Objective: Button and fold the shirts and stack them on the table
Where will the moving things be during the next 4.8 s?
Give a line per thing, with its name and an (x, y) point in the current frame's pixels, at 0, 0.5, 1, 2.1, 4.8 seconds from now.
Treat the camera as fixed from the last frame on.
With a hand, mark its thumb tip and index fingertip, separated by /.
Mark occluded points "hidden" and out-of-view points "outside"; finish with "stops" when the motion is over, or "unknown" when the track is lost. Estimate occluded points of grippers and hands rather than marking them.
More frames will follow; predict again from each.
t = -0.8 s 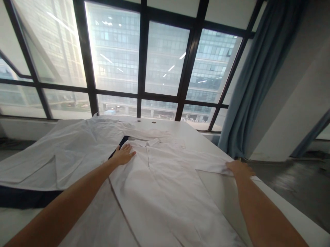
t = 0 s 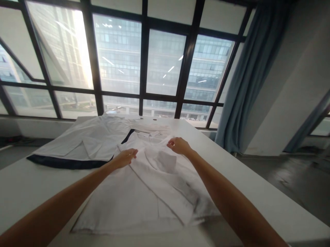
white button-up shirt: (151, 172) (148, 170) (147, 171) (148, 173) (152, 160)
left hand: (138, 150)/(138, 154) (139, 150)/(139, 155) (136, 169)/(136, 159) (134, 166)/(134, 160) (134, 128)/(134, 130)
right hand: (164, 146)/(167, 146) (159, 149)/(160, 147) unknown

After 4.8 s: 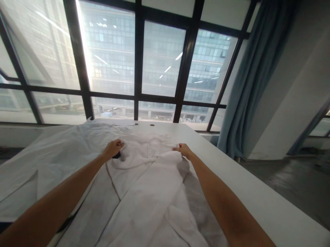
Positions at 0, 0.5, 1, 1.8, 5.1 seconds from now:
left hand: (124, 144)/(123, 145) (136, 144)/(132, 145) (133, 133)/(131, 134) (134, 146)/(131, 140) (141, 140)/(139, 133)
right hand: (172, 149)/(174, 149) (164, 148)/(167, 150) (165, 136)/(163, 136) (169, 140)/(169, 140) unknown

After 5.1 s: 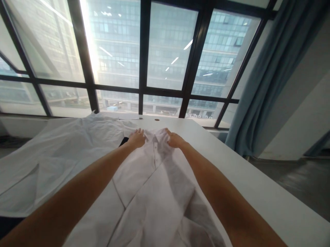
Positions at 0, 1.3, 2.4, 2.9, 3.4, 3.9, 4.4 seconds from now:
white button-up shirt: (152, 187) (153, 190) (156, 221) (153, 239) outside (156, 230) (180, 234)
left hand: (145, 136)/(143, 128) (137, 154)/(137, 148) (140, 228)/(149, 198) outside outside outside outside

